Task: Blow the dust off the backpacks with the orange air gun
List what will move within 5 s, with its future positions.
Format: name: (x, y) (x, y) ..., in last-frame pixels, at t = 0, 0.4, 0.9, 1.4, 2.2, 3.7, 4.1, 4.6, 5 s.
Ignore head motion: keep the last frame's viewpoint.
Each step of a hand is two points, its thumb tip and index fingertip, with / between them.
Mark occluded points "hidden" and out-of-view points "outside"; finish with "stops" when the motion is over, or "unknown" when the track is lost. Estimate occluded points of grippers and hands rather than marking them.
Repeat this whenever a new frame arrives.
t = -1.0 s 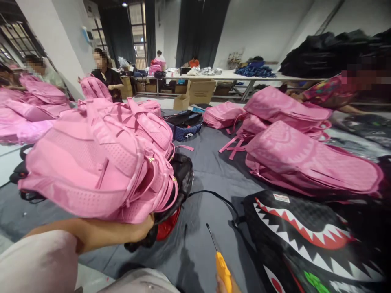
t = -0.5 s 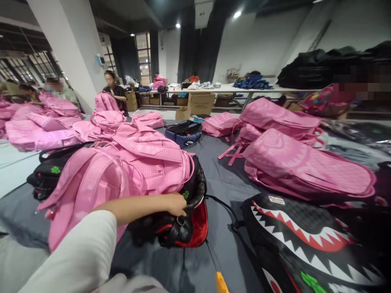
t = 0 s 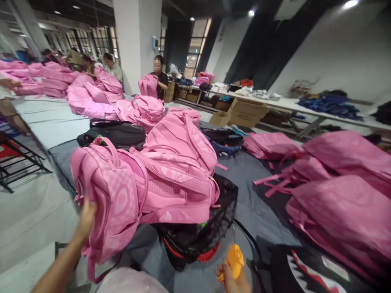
orange air gun: (234, 260) (217, 189) (218, 218) (207, 230) (178, 246) outside outside (211, 267) (266, 282)
pink patterned backpack: (110, 198) (137, 180) (144, 158) (142, 163) (144, 157) (152, 164) stops
black shark-print backpack: (202, 228) (202, 228) (202, 228) (202, 228) (197, 212) (213, 253) (204, 250) (202, 242) (200, 244)
left hand: (98, 200)/(88, 186) (153, 192)/(143, 176) (160, 170)/(147, 158) (157, 209)/(145, 190) (164, 194)/(168, 183) (177, 266)/(168, 236) (174, 233)/(176, 240) (175, 226)/(180, 234) (187, 266)/(189, 242)
right hand: (224, 255)/(224, 258) (208, 185)/(210, 183) (211, 218)/(214, 217) (200, 227)/(199, 225) (184, 257)/(183, 248) outside (218, 278)/(218, 287) (221, 264)/(222, 269) (261, 291)/outside

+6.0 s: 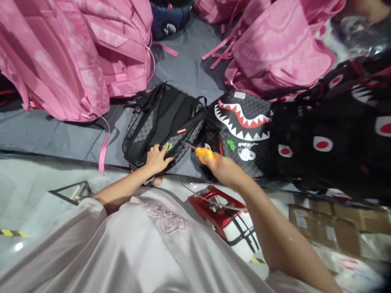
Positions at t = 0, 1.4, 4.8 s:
orange air gun: (205, 155) (178, 167) (185, 164)
black shark-print backpack: (164, 126) (171, 122) (163, 131)
left hand: (170, 157)/(166, 143) (141, 125)/(155, 135) (172, 117)/(168, 119)
right hand: (206, 156)/(208, 157) (174, 172)/(178, 175) (181, 160)/(185, 164)

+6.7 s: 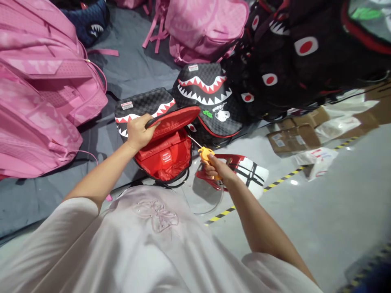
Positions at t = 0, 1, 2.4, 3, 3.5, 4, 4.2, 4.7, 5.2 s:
orange air gun: (206, 155) hidden hidden hidden (99, 109) (103, 124) (106, 133) (45, 141) (11, 177)
pink patterned backpack: (32, 130) (32, 130) (21, 120) (119, 82) stops
black shark-print backpack: hidden hidden outside outside outside (69, 180) (74, 173) (51, 178) (47, 185)
left hand: (158, 121)/(153, 126) (141, 151)/(134, 147) outside outside (4, 148)/(6, 144) (68, 196)/(40, 196) (42, 220)/(32, 220) (11, 201)/(27, 200) (16, 195)/(37, 189)
right hand: (207, 153)/(205, 163) (190, 152)/(190, 145) unknown

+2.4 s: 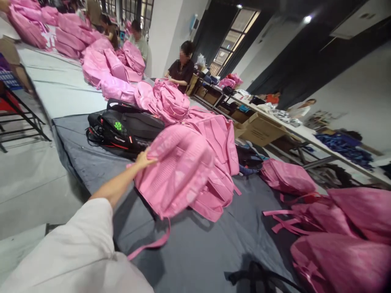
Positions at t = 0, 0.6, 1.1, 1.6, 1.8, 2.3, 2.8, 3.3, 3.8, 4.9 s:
orange air gun: hidden hidden (211, 216) (224, 258) (234, 292) (184, 208) (153, 201) (169, 224) (192, 262) outside
pink patterned backpack: (177, 169) (244, 226) stops
black shark-print backpack: (125, 128) (125, 128) (144, 148) (148, 228) (150, 221) (147, 212) (144, 215) (144, 214) (150, 216) hidden
left hand: (159, 163)/(151, 151) (155, 160)/(159, 148) (165, 179)/(165, 175) (131, 231)/(129, 207) (107, 217)/(106, 204) (123, 186)/(123, 194) (126, 184)/(129, 191) (131, 216)/(139, 203) (139, 272)/(154, 245) unknown

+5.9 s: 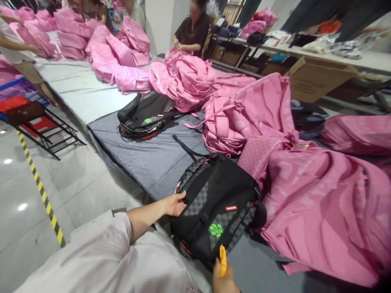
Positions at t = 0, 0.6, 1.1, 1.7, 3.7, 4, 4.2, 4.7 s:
orange air gun: (223, 260) (223, 250) (208, 288) (198, 266) hidden (202, 237) (239, 221) (211, 241)
black shark-print backpack: (215, 208) (202, 184) (206, 181) (206, 179) (228, 200) (219, 186) (218, 182) (219, 185)
left hand: (187, 191)/(197, 206) (173, 178)/(184, 183) (186, 181)/(199, 193) (203, 237)/(223, 227) (241, 208)/(238, 208) (228, 174)/(224, 176) (230, 176)/(222, 178) (229, 172)/(221, 175)
right hand: (220, 261)/(223, 264) (216, 248)/(218, 254) (206, 292)/(204, 291) (198, 269)/(198, 271) unknown

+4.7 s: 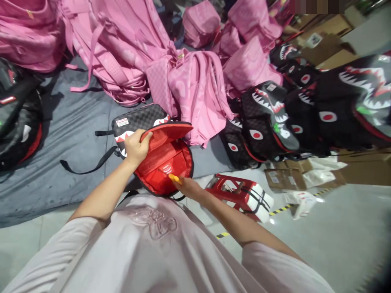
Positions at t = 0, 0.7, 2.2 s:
orange air gun: (175, 179) (162, 162) (158, 169)
black shark-print backpack: (153, 148) (171, 143) (176, 152)
left hand: (151, 132)/(148, 137) (151, 132)/(146, 138) (166, 146)/(156, 130)
right hand: (176, 186)/(180, 186) (162, 168)/(165, 162) (160, 174)/(162, 164)

